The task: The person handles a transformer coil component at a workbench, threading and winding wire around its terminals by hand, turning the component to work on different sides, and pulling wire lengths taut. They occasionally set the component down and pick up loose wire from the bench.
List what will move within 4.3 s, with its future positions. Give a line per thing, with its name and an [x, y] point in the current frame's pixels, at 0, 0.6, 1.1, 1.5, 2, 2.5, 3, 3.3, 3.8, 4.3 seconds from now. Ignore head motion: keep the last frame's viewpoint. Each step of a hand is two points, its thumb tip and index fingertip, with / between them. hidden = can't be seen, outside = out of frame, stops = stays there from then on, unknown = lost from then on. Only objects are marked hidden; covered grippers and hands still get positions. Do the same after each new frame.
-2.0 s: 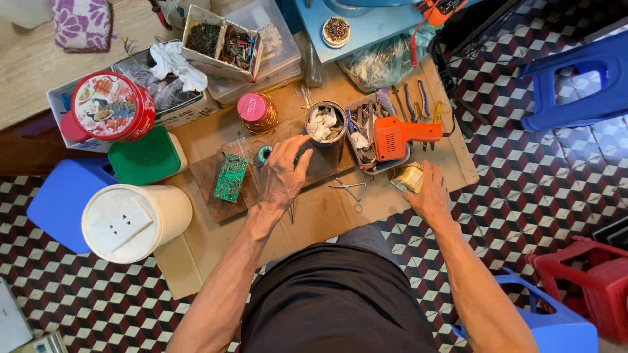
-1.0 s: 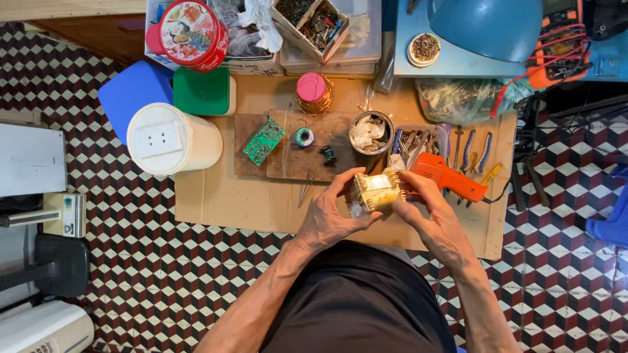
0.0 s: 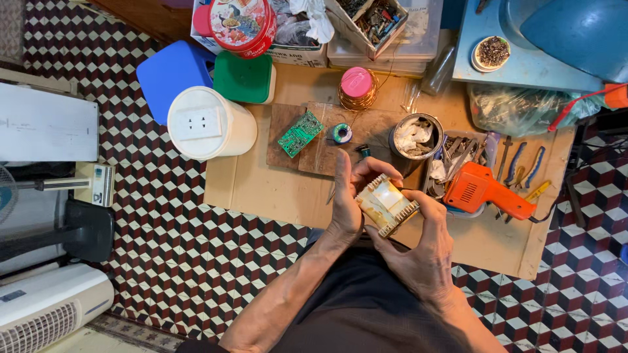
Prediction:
yellow transformer coil bobbin: [387, 205] [392, 205] [426, 196] [414, 192] [402, 191] [384, 186] [380, 191] [380, 190] [387, 180] [402, 176]
left hand: [337, 154]/[391, 175] [350, 153]/[395, 179] [402, 234]/[395, 155] [406, 216]/[394, 163] [393, 215]/[382, 161] [363, 193]/[364, 155] [373, 190]/[363, 161] [375, 192]/[361, 162] [392, 195]/[364, 146] [386, 192]/[371, 137]
right hand: [372, 229]/[413, 193] [377, 224]/[415, 190] [441, 230]/[448, 174] [425, 221]/[434, 161] [408, 218]/[417, 169] [386, 210]/[404, 176] [383, 213]/[397, 176] [382, 213]/[394, 175] [388, 204]/[408, 170] [402, 205]/[424, 155]

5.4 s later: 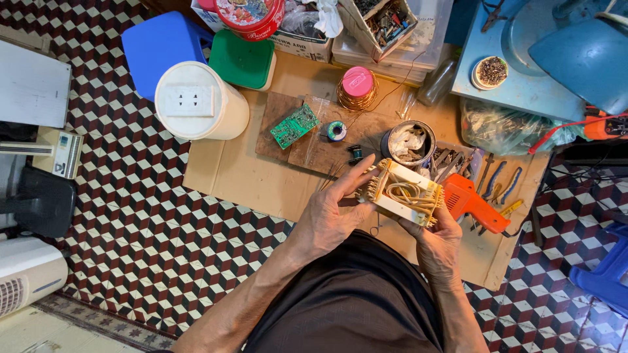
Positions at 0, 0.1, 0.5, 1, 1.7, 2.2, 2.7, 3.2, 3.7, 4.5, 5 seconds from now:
yellow transformer coil bobbin: [404, 193] [404, 193] [396, 193] [400, 189] [348, 154] [309, 88] [318, 82] [291, 89] [302, 121] [304, 91] [370, 108]
thin copper wire strand: [400, 86] [400, 86] [400, 86] [400, 86] [400, 86] [384, 82] [360, 96] [362, 96] [347, 92] [345, 99] [392, 87]
left hand: [373, 207]/[370, 154] [372, 209]/[368, 159] [362, 204]/[357, 160] [405, 222]/[380, 161] [346, 147]/[344, 140] [310, 85]/[303, 74] [329, 105]/[302, 60] [253, 75]/[293, 64] [270, 92]/[321, 88] [288, 88]/[288, 81] [345, 103]/[339, 92]
right hand: [403, 220]/[416, 191] [401, 220]/[415, 189] [392, 218]/[411, 186] [432, 210]/[412, 186] [369, 163]/[355, 157] [379, 97]/[376, 92] [367, 109]/[370, 107] [376, 105]/[380, 106] [355, 99]/[360, 101] [354, 110]/[355, 109] [397, 94]/[393, 100]

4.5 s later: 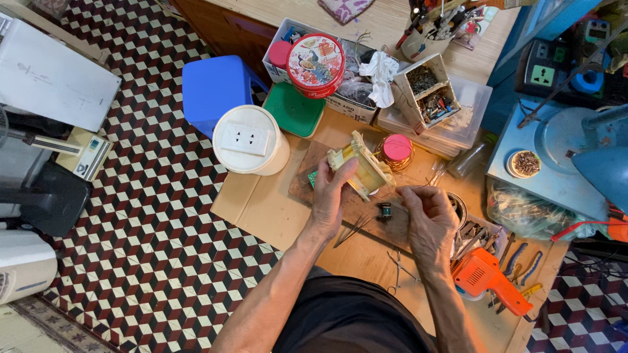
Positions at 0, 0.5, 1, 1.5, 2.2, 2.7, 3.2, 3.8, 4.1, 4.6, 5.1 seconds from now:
yellow transformer coil bobbin: [360, 167] [418, 193] [404, 189] [374, 159] [377, 167] [364, 165] [362, 165] [362, 174] [361, 175] [364, 172] [368, 170]
thin copper wire strand: [404, 186] [444, 181] [438, 178] [408, 183] [410, 181] [401, 164] [389, 162] [387, 168] [387, 169] [387, 171] [382, 175]
left hand: [349, 163]/[345, 153] [400, 188]/[391, 172] [410, 185]/[400, 163] [390, 175]/[341, 130] [387, 194]/[354, 138] [376, 168]/[347, 136] [372, 168]/[359, 149] [361, 172]/[358, 156] [364, 174]/[357, 159] [370, 180]/[359, 159] [364, 183]/[361, 159]
right hand: [405, 193]/[406, 192] [444, 184]/[438, 188] [432, 178]/[428, 184] [404, 195]/[407, 188] [401, 193]/[399, 195] [396, 192]/[403, 169] [390, 192]/[390, 166] [381, 189]/[380, 173] [380, 191]/[378, 175] [379, 193]/[380, 176] [377, 197]/[378, 177]

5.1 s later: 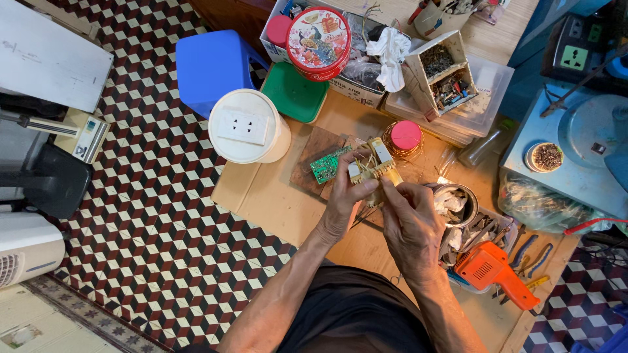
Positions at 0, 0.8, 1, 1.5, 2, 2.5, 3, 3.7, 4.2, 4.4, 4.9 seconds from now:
yellow transformer coil bobbin: [374, 168] [365, 198] [365, 208] [367, 207] [369, 215] [368, 219] [358, 210] [356, 218] [353, 217] [354, 219] [364, 217]
thin copper wire strand: [391, 180] [384, 185] [383, 192] [389, 188] [383, 191] [381, 196] [388, 196] [383, 195] [382, 194] [382, 191] [390, 185]
left hand: [370, 184]/[367, 154] [355, 178]/[360, 178] [351, 185]/[360, 187] [357, 183]/[368, 180] [369, 189]/[373, 192] [362, 192]/[375, 198] [339, 182]/[357, 179] [336, 197]/[357, 184] [326, 192]/[365, 181] [324, 195]/[367, 184] [339, 192]/[380, 183]
right hand: [383, 198]/[385, 178] [385, 196]/[387, 185] [387, 198]/[390, 193] [391, 196]/[396, 187] [392, 222]/[381, 190] [385, 219]/[381, 199] [393, 206]/[387, 204] [382, 203]/[386, 196] [383, 202]/[375, 189] [392, 203]/[383, 190] [393, 197]/[385, 192]

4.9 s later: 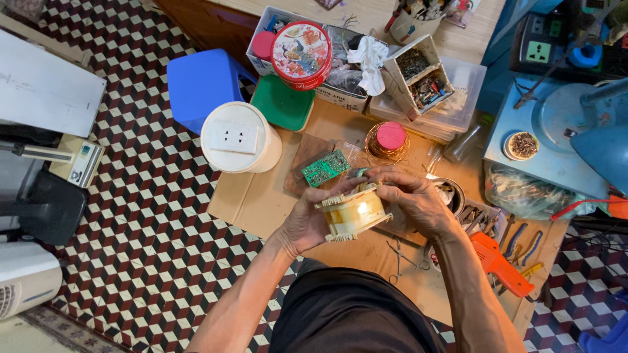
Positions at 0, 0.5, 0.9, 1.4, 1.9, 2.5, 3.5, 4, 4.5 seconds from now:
yellow transformer coil bobbin: [353, 213] [366, 210] [362, 203] [364, 202] [380, 189] [399, 190] [391, 202] [386, 203] [382, 204]
thin copper wire strand: [377, 181] [386, 185] [380, 181] [386, 180] [411, 167] [427, 170] [403, 163] [398, 166] [391, 162]
left hand: [326, 189]/[366, 179] [327, 189]/[351, 192] [325, 183]/[339, 183] [319, 189]/[339, 178] [337, 184]/[350, 167] [389, 176]/[407, 177] [404, 210]/[389, 168] [397, 206]/[386, 172] [394, 212]/[384, 166]
right hand: [380, 192]/[372, 188] [393, 193]/[386, 187] [387, 189]/[382, 180] [393, 189]/[387, 181] [418, 176]/[413, 166] [436, 177]/[427, 170] [416, 166]/[407, 158] [408, 158]/[397, 161] [395, 147]/[397, 137]

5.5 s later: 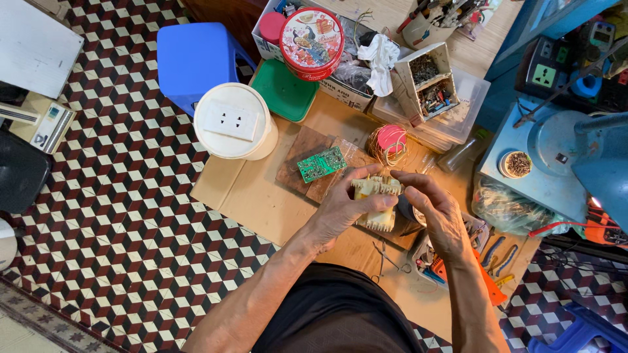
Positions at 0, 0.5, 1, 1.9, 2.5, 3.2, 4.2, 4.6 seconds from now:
yellow transformer coil bobbin: [376, 202] [360, 195] [355, 203] [367, 231] [357, 263] [353, 267] [338, 240] [339, 228]
thin copper wire strand: [397, 176] [392, 180] [394, 181] [389, 193] [375, 229] [367, 231] [420, 188] [385, 170]
left hand: [385, 200]/[378, 171] [351, 182]/[370, 168] [341, 194]/[368, 169] [349, 267]/[386, 188] [340, 293]/[380, 234] [346, 295]/[365, 243] [340, 269]/[339, 213] [344, 257]/[337, 201]
right hand: [411, 192]/[399, 183] [398, 186]/[397, 185] [399, 187]/[393, 188] [387, 191]/[387, 201] [374, 219]/[376, 230] [370, 232]/[372, 234] [438, 181]/[430, 180] [399, 159]/[394, 161]

